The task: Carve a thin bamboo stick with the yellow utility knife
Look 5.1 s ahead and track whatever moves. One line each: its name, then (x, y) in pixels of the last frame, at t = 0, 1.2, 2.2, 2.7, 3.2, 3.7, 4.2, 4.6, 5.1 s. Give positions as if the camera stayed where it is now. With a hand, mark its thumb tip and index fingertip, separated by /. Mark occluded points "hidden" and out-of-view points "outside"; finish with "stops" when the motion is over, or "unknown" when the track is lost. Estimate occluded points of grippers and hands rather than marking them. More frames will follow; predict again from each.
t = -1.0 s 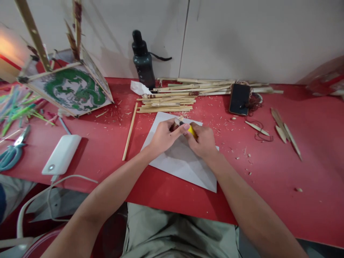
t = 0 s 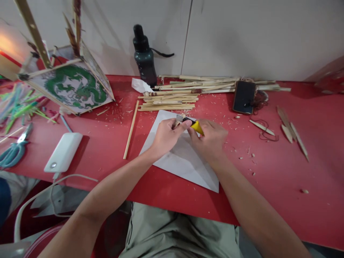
yellow utility knife: (196, 126) (193, 111) (193, 130) (187, 107) (199, 124) (194, 129) (194, 129) (197, 129) (202, 127)
short thin bamboo stick: (179, 121) (157, 112) (178, 123) (171, 132) (171, 112) (181, 121) (180, 122) (171, 118) (155, 81)
left hand: (192, 120)/(172, 130) (158, 106)/(159, 119) (180, 123)/(175, 136) (168, 134)/(165, 144) (171, 115)/(169, 128) (181, 119)/(177, 132) (183, 121)/(177, 134) (170, 118)/(165, 130) (155, 82)/(156, 90)
right hand: (188, 126)/(194, 125) (182, 109)/(191, 120) (183, 131)/(194, 137) (179, 106)/(188, 117) (190, 123)/(202, 134) (184, 128)/(195, 136) (185, 128)/(195, 136) (187, 128)/(198, 136) (193, 125)/(204, 135)

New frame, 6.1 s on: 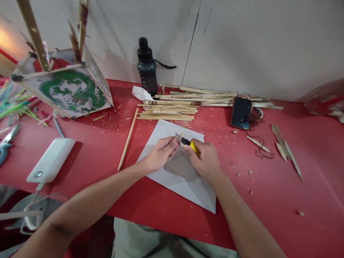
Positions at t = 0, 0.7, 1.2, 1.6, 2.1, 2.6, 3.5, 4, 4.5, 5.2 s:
yellow utility knife: (192, 145) (193, 146) (194, 148) (192, 142) (195, 121) (183, 129) (184, 128) (183, 123) (184, 129) (185, 131)
short thin bamboo stick: (180, 138) (180, 138) (180, 141) (176, 137) (165, 128) (166, 130) (167, 128) (170, 130) (167, 131) (168, 133)
left hand: (180, 138)/(175, 149) (181, 140)/(177, 150) (181, 142)/(176, 153) (177, 138)/(171, 147) (170, 130)/(167, 139) (165, 130)/(160, 137) (170, 128)/(166, 139) (169, 132)/(163, 140) stops
right hand: (183, 146)/(194, 152) (184, 147)/(194, 153) (184, 148)/(194, 154) (182, 141)/(189, 143) (186, 118)/(196, 127) (173, 131)/(188, 137) (173, 130)/(182, 131) (178, 121)/(190, 130) (175, 129)/(190, 135) (175, 134)/(190, 138)

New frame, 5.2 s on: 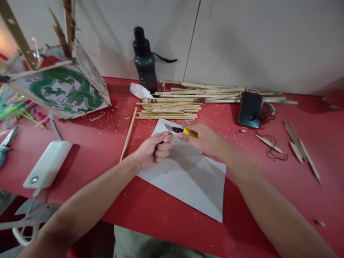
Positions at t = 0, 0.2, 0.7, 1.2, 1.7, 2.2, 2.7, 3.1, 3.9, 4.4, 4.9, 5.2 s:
yellow utility knife: (187, 132) (187, 132) (186, 133) (221, 105) (184, 130) (182, 134) (179, 136) (179, 135) (180, 136) (176, 136) (174, 137) (177, 137)
short thin bamboo stick: (169, 134) (169, 133) (170, 129) (179, 141) (163, 125) (162, 129) (164, 124) (164, 124) (160, 129) hidden hidden hidden
left hand: (169, 132)/(163, 141) (169, 132)/(163, 141) (172, 132)/(166, 143) (179, 141)/(173, 154) (162, 124)/(167, 133) (166, 131)/(165, 138) (167, 130)/(161, 134) (168, 130)/(162, 134) (169, 129)/(159, 138) (169, 132)/(161, 136) (168, 133)/(162, 138) (169, 131)/(161, 139)
right hand: (177, 135)/(193, 139) (176, 135)/(192, 139) (175, 135)/(186, 139) (203, 105)/(215, 119) (173, 131)/(191, 139) (170, 134)/(186, 142) (167, 136)/(183, 144) (169, 136)/(185, 143) (167, 136)/(182, 143) (163, 139)/(180, 146) (164, 139)/(179, 147) (166, 137)/(179, 144)

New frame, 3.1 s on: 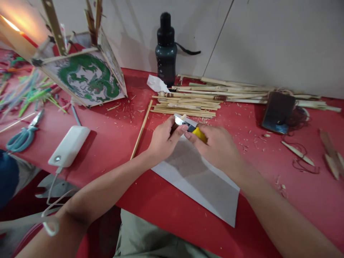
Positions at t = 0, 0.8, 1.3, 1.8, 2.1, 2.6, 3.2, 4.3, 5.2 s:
yellow utility knife: (198, 133) (198, 133) (194, 133) (192, 134) (195, 135) (193, 135) (192, 137) (199, 133) (195, 132)
short thin bamboo stick: (182, 119) (177, 124) hidden hidden hidden hidden hidden hidden (182, 120)
left hand: (187, 126)/(178, 130) (188, 125)/(175, 133) (188, 128)/(177, 132) (187, 129)/(177, 134) (189, 127)/(177, 135) (187, 128)/(174, 136) (185, 127)/(172, 137) (188, 127)/(174, 136) (190, 128)/(176, 131)
right hand: (186, 133)/(203, 141) (184, 132)/(199, 141) (181, 135)/(197, 144) (181, 135)/(196, 145) (183, 133)/(196, 142) (181, 133)/(196, 147) (180, 136)/(191, 150) (188, 134)/(201, 143) (185, 130)/(199, 144)

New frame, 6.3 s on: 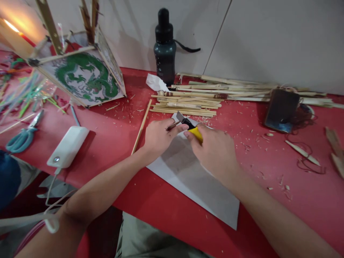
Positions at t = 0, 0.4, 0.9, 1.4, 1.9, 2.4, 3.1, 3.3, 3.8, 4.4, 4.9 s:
left hand: (188, 124)/(168, 134) (189, 126)/(174, 131) (188, 127)/(172, 135) (187, 125)/(168, 134) (188, 126)/(177, 127) (189, 126)/(177, 127) (189, 126)/(172, 134) (189, 127)/(176, 132) (189, 127)/(172, 131) (189, 129)/(177, 129) (188, 127)/(178, 132)

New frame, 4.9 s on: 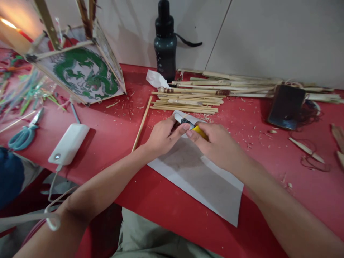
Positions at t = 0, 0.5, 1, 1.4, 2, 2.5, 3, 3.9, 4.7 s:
left hand: (190, 124)/(179, 129) (189, 125)/(179, 131) (190, 124)/(173, 133) (189, 124)/(177, 129) (189, 125)/(183, 120) (190, 124)/(177, 131) (188, 123)/(181, 124) (190, 125)/(175, 135) (187, 125)/(186, 130)

